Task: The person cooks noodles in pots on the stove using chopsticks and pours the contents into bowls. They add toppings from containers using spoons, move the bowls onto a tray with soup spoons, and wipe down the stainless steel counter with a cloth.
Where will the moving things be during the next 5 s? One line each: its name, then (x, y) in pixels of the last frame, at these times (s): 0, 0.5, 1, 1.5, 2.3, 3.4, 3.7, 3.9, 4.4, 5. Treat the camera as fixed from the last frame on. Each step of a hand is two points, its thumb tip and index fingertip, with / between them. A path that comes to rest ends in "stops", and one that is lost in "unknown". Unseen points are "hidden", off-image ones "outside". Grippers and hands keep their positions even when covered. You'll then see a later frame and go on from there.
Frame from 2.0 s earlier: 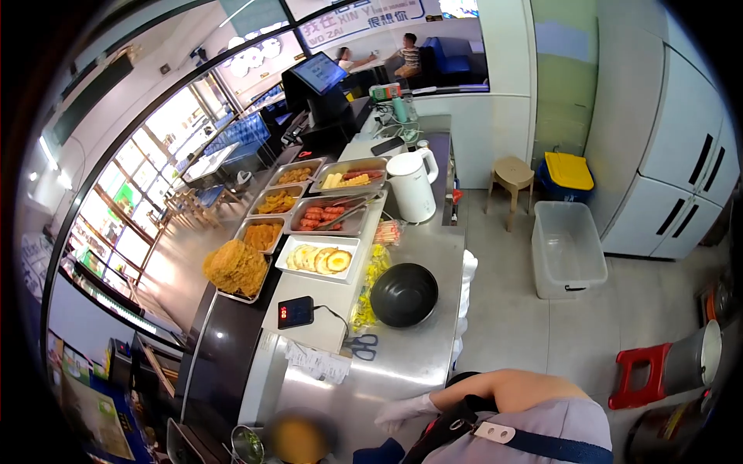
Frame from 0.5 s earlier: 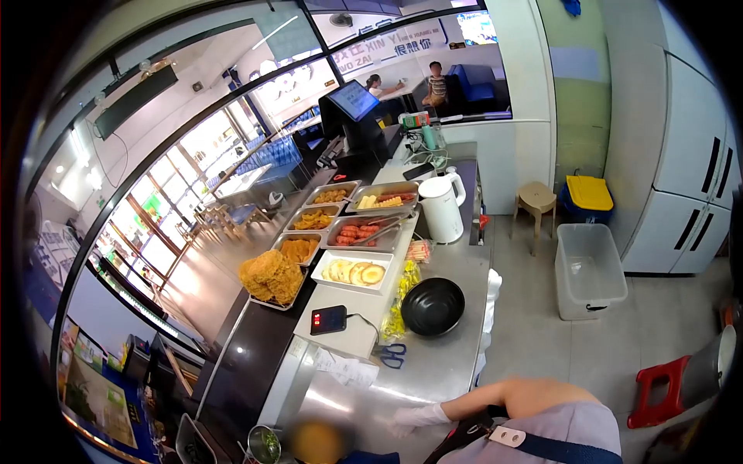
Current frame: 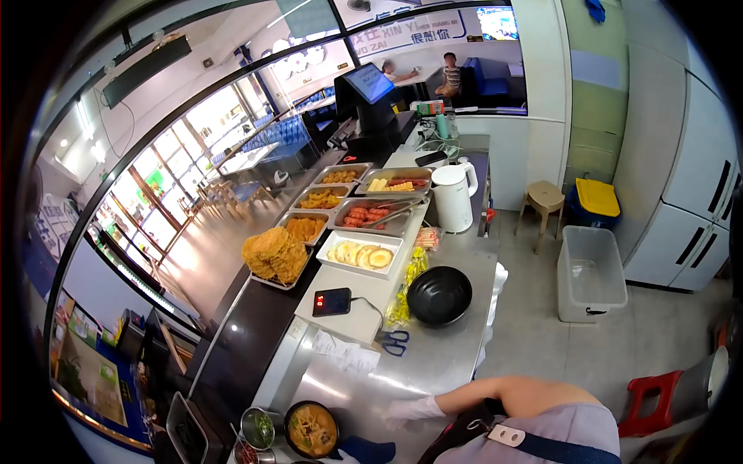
right hand: (379, 416)/(385, 424) (355, 419)/(358, 427) (363, 419)/(365, 426) (366, 416)/(369, 423) (334, 413)/(336, 416) (314, 402)/(315, 407) (317, 397)/(317, 398) (293, 396)/(290, 391) (224, 421)/(231, 422) (217, 432)/(220, 435)

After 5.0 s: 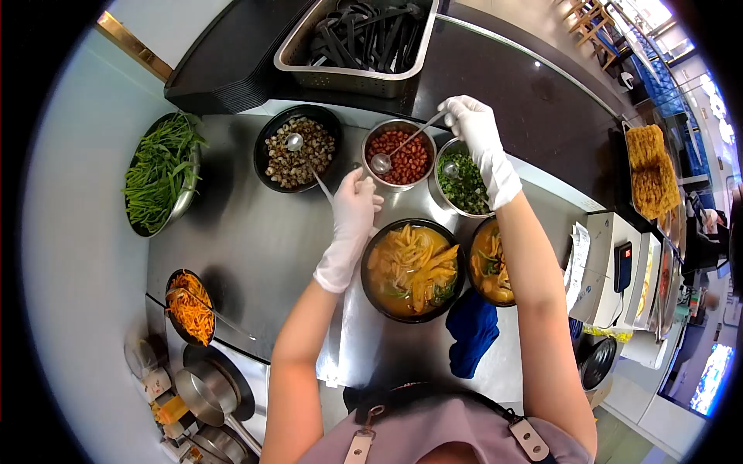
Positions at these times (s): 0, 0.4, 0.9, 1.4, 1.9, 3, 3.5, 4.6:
long metal spoon: (409, 139) (416, 157) (427, 177) (439, 243) (438, 197) (448, 193) (547, 259) (412, 168)
left hand: (370, 176)/(367, 169) (375, 175)/(374, 161) (371, 182)/(369, 163) (373, 182)/(371, 164) (372, 183)/(373, 166) (372, 184)/(372, 164) (373, 184)/(373, 164) (280, 201)/(282, 196)
right hand: (445, 104)/(440, 109) (432, 166)/(429, 162) (461, 164)/(452, 171) (481, 241)/(470, 242) (481, 199)/(469, 200) (500, 185)/(487, 191) (580, 272)/(571, 269) (433, 168)/(453, 144)

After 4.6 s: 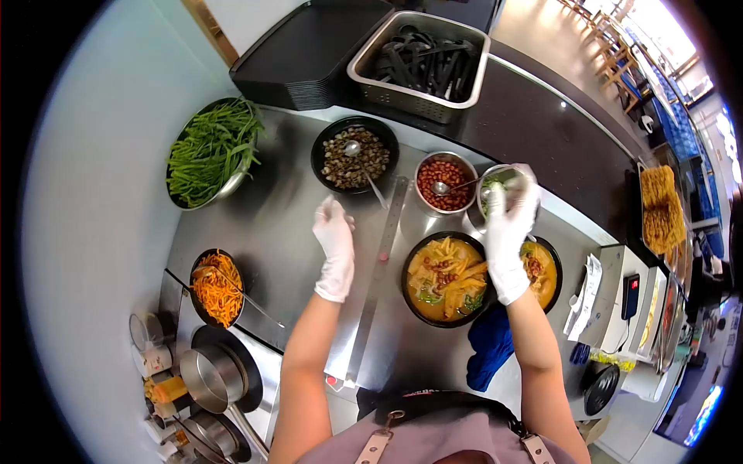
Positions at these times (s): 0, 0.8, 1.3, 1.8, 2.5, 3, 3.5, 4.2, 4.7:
long metal spoon: (463, 184) (463, 167) stops
long metal spoon: (367, 174) (377, 169) (378, 173) (386, 163) (477, 256) (416, 178) (363, 169) (375, 169) (371, 167)
left hand: (337, 198)/(337, 194) (329, 177)/(326, 171) stops
right hand: (486, 184)/(505, 166) (398, 171)/(402, 179) (393, 164)/(389, 173) (418, 157)/(411, 164) (508, 274)/(502, 272) (447, 202)/(445, 193) (378, 178)/(382, 179) (394, 168)/(389, 172) (376, 174)/(378, 175)

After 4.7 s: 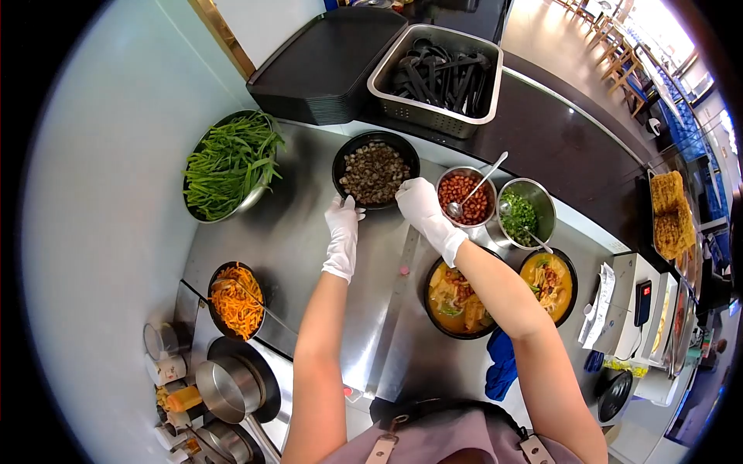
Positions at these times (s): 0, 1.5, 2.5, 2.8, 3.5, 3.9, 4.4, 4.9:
long metal spoon: (392, 182) (583, 300) (580, 304) (580, 294) (500, 234) (399, 193) stops
left hand: (351, 192)/(346, 186) (439, 236)/(435, 232) (553, 295)/(549, 290) (528, 304)/(525, 299) (405, 338)/(402, 334) (348, 224)/(345, 222) (346, 231)/(348, 231) (510, 370)/(506, 367)
right hand: (398, 189)/(400, 191) (609, 321)/(604, 320) (604, 323)/(599, 322) (598, 318)/(593, 315) (539, 277)/(533, 266) (423, 205)/(428, 212) (495, 236)/(491, 231) (583, 343)/(580, 338)

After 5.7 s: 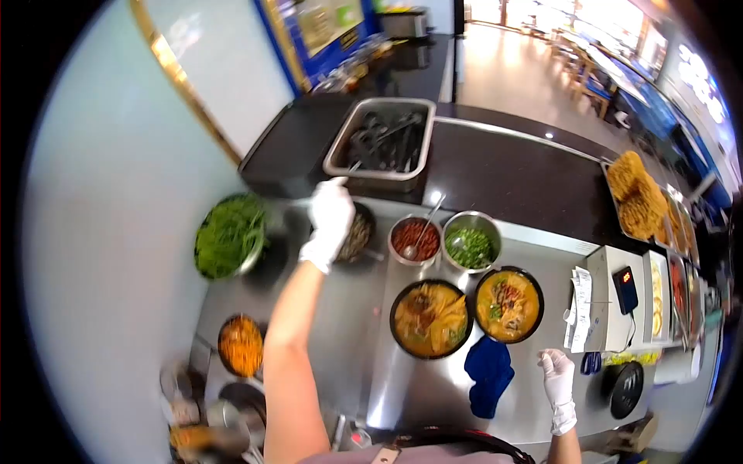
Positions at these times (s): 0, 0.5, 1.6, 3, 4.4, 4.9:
black bowl of noodle soup with yellow strips: (431, 319) (431, 319) (431, 319) (431, 319) (465, 264) (502, 170)
black serving tray: (290, 139) (307, 126) (300, 135) (530, 179) stops
left hand: (345, 187)/(348, 185) (320, 153)/(315, 154) (321, 144)/(318, 139) (515, 226)/(512, 216) (424, 273)/(431, 255) (473, 167)/(481, 161)
right hand: (543, 354)/(540, 352) (535, 361)/(534, 361) (526, 340)/(524, 339) (556, 357)/(555, 355) (518, 271)/(505, 259) (539, 175)/(527, 171)

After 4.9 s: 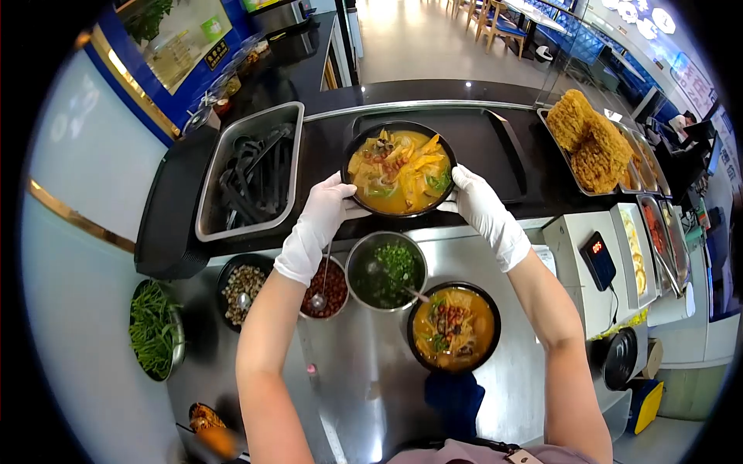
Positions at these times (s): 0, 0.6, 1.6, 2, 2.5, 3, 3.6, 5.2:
black bowl of noodle soup with round toppings: (453, 327) (453, 327) (489, 320) (514, 206) (492, 149) (482, 136) stops
black bowl of noodle soup with yellow strips: (399, 169) (394, 147) stops
left hand: (353, 185)/(364, 169) (348, 191)/(346, 179) (442, 326)/(441, 312) (465, 204)/(468, 199) (459, 152)/(466, 151) (459, 143)/(458, 147) (267, 141)/(268, 142) (224, 181)/(222, 182)
right hand: (453, 163)/(436, 161) (480, 174)/(468, 172) (536, 304)/(525, 296) (555, 195)/(543, 191) (523, 135)/(514, 137) (530, 120)/(523, 123) (521, 181)/(510, 183) (533, 172)/(510, 176)

